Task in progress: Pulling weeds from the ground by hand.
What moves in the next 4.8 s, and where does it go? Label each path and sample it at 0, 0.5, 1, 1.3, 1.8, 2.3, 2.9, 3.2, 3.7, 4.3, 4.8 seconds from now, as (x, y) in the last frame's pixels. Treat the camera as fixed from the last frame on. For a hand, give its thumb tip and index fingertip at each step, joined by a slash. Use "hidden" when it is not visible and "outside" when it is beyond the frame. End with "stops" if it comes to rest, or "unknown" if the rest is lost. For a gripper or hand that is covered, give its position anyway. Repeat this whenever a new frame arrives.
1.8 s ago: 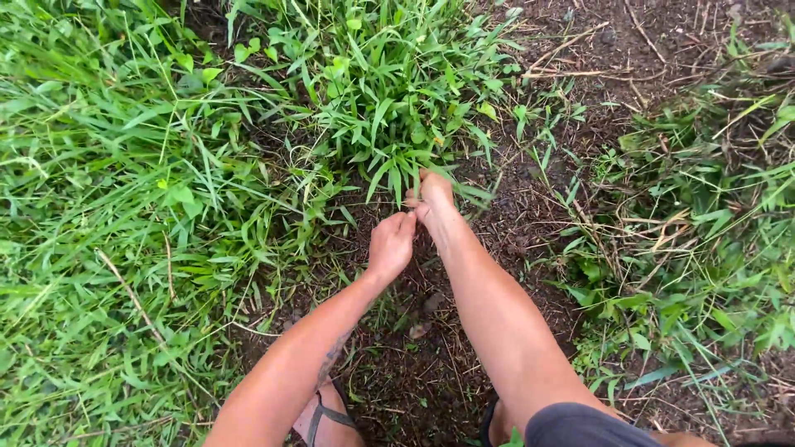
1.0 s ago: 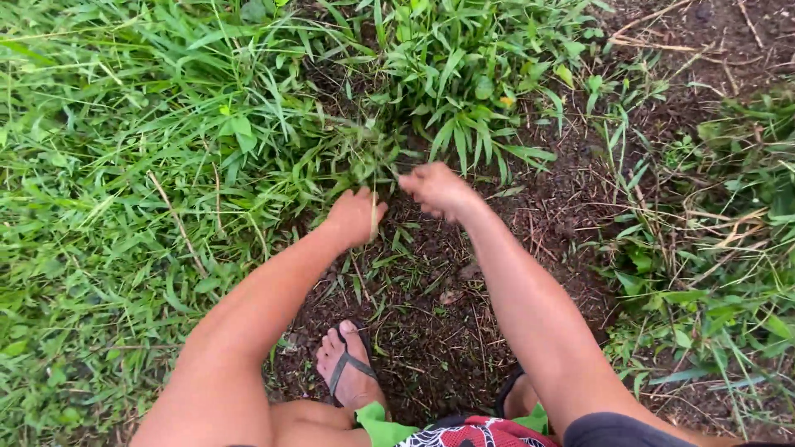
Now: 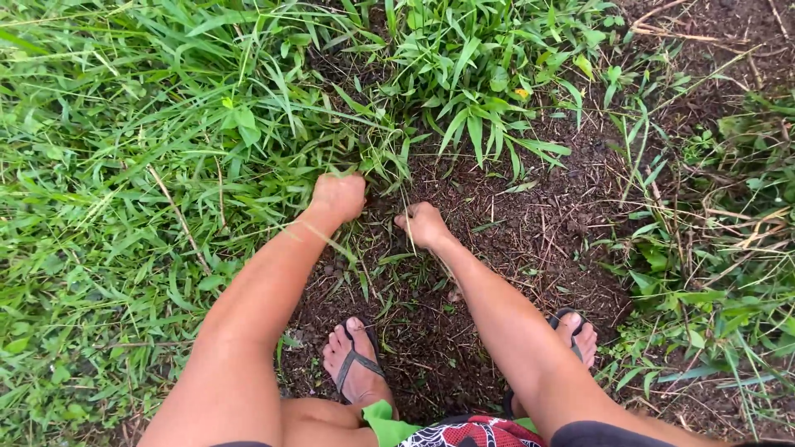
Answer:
bunch of grassy weeds: (393, 174) (387, 176) (393, 175) (383, 131) (420, 232) (429, 243) (377, 258) (367, 246) (383, 192) (361, 191) (356, 189)
left hand: (356, 198)/(350, 191) (366, 206)/(351, 191) (363, 205)/(347, 191) (369, 220)/(346, 194) (393, 225)/(383, 219) (384, 227)/(374, 218) (376, 225)/(372, 226) (372, 225)/(372, 223) (360, 187)/(341, 160) (352, 205)/(349, 203) (343, 199)/(341, 197)
right hand: (397, 218)/(404, 222) (389, 213)/(399, 221) (396, 206)/(397, 218) (382, 167)/(393, 186) (415, 216)/(410, 224) (424, 216)/(416, 224) (376, 206)/(367, 210) (377, 200)/(371, 206) (410, 134)/(397, 144) (369, 174)/(360, 177) (365, 170)/(355, 171)

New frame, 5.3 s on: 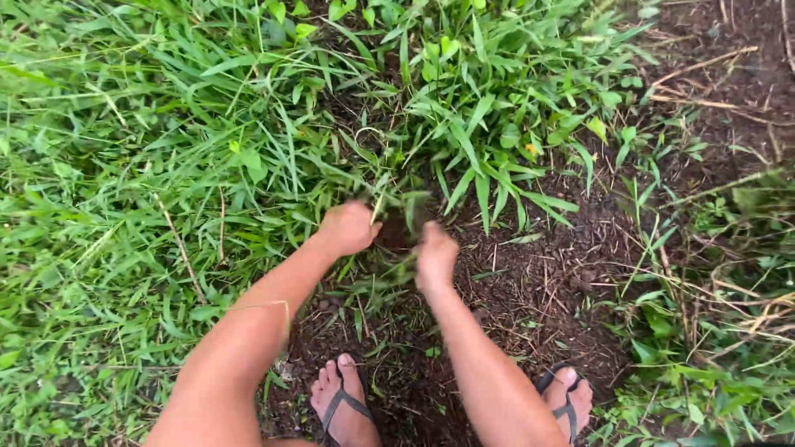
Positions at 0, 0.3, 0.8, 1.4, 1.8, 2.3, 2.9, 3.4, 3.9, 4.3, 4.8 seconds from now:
bunch of grassy weeds: (407, 248) (454, 246) (536, 245) (438, 218) (424, 259) (394, 267) (407, 263) (352, 271) (360, 291) (422, 262) (447, 261)
left hand: (380, 224)/(372, 218) (394, 209)/(387, 194) (400, 199)/(392, 202) (376, 206)/(373, 212) (273, 222)/(276, 237) (144, 262)/(150, 277) (347, 264)/(335, 256) (344, 284)/(342, 283) (360, 308)/(360, 302) (392, 280)/(395, 268) (386, 228)/(381, 227)
right hand: (434, 224)/(426, 238) (482, 208)/(475, 214) (566, 193)/(562, 203) (445, 178)/(435, 180) (406, 229)/(405, 237) (387, 233)/(384, 242) (392, 235)/(389, 249) (345, 239)/(343, 243) (357, 258)/(354, 270) (428, 225)/(418, 232) (422, 230)/(428, 244)

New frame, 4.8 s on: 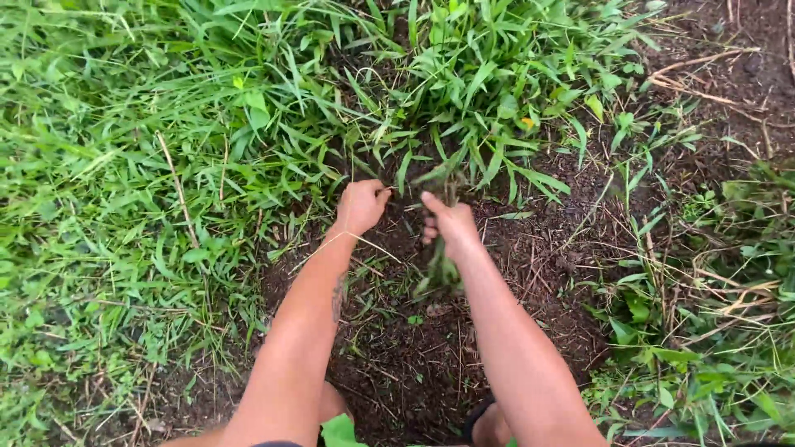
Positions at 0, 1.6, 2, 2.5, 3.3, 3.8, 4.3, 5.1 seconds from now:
bunch of grassy weeds: (443, 230) outside outside outside outside outside outside hidden
small clump of weeds with roots: (634, 137) (634, 137) (634, 137) (624, 159) (627, 146) (677, 93) (728, 134) outside
left hand: (387, 192)/(382, 192) (727, 243)/(762, 215) (749, 192)/(777, 173) (720, 136)/(722, 130) (693, 107)/(680, 110) (709, 96)/(699, 80) outside outside
right hand: (423, 195)/(427, 211) outside outside (780, 207)/(787, 208) (748, 132)/(740, 156) outside/(776, 107) outside/(784, 139) outside

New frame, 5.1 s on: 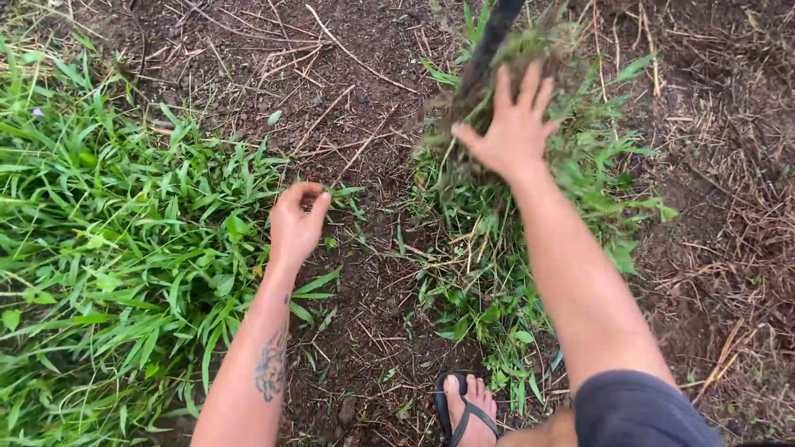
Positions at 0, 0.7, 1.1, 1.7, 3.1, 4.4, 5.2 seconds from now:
small clump of weeds with roots: (528, 81) (538, 93) (529, 103) (529, 103) hidden hidden hidden
large bunch of leafy weeds: (205, 292) (205, 292) (205, 292) (205, 292) (213, 300) (169, 303) (186, 324)
left hand: (322, 195)/(313, 189) (304, 216)/(298, 203) (324, 214)/(322, 211) (287, 232)/(277, 237) (201, 293)/(201, 290) (187, 306)/(191, 312) (84, 287)/(88, 289)
right hand: (463, 122)/(520, 57) (489, 132)/(544, 67) (518, 118)/(559, 76) (291, 204)/(296, 203) (222, 232)/(208, 245) (160, 326)/(167, 323) (199, 271)/(205, 288)

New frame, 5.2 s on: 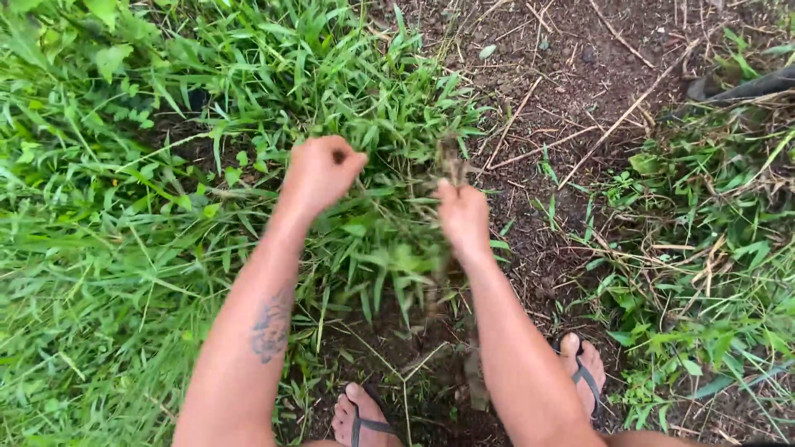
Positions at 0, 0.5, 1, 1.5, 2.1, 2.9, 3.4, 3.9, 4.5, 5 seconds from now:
large bunch of leafy weeds: (429, 230) (415, 260) (376, 222) (377, 225) (384, 228) (351, 171) (508, 162) (698, 171) outside outside
left hand: (368, 168)/(360, 170) (353, 227)/(345, 225) (374, 246)/(368, 237) (374, 262)/(374, 262) (390, 249)/(384, 258) (313, 166)/(284, 188) (510, 218)/(482, 206) (595, 264)/(604, 201) (602, 231)/(591, 220) (461, 240)/(448, 227)
right hand: (441, 186)/(433, 202) (422, 212)/(430, 226) (378, 184)/(368, 185) (389, 191)/(383, 200) (394, 210)/(390, 210) (296, 48)/(303, 61) (522, 116)/(524, 113) (747, 145)/(769, 127) outside outside

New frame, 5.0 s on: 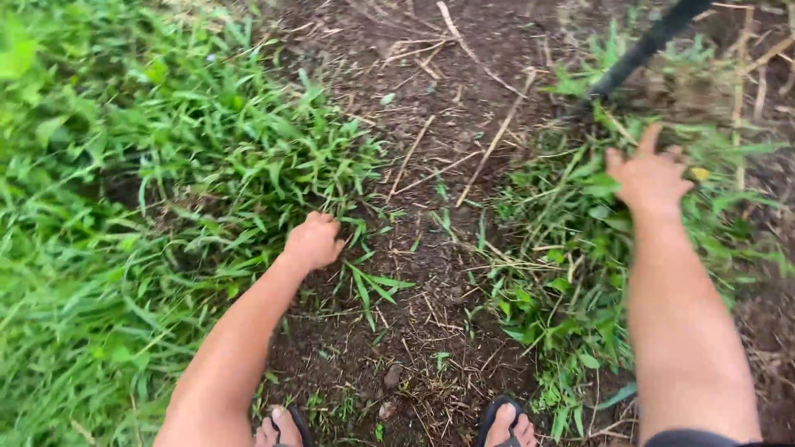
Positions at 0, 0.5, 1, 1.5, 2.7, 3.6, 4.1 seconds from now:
large bunch of leafy weeds: (634, 186) (589, 186) stops
tuft of short grass: (354, 168) (354, 168) (303, 155) (318, 179) (303, 187) (300, 183) (289, 165)
left hand: (344, 243)/(334, 234) (372, 209)/(364, 188) (320, 189)/(299, 158) (312, 191)/(308, 197) (300, 185)/(296, 199) (295, 196)/(294, 197) (283, 157)/(282, 161)
right hand: (608, 149)/(659, 120) (557, 148)/(618, 91) (392, 217)/(409, 186) (365, 209)/(379, 200) (316, 191)/(317, 200) (308, 145)/(303, 156) (298, 168)/(301, 174)

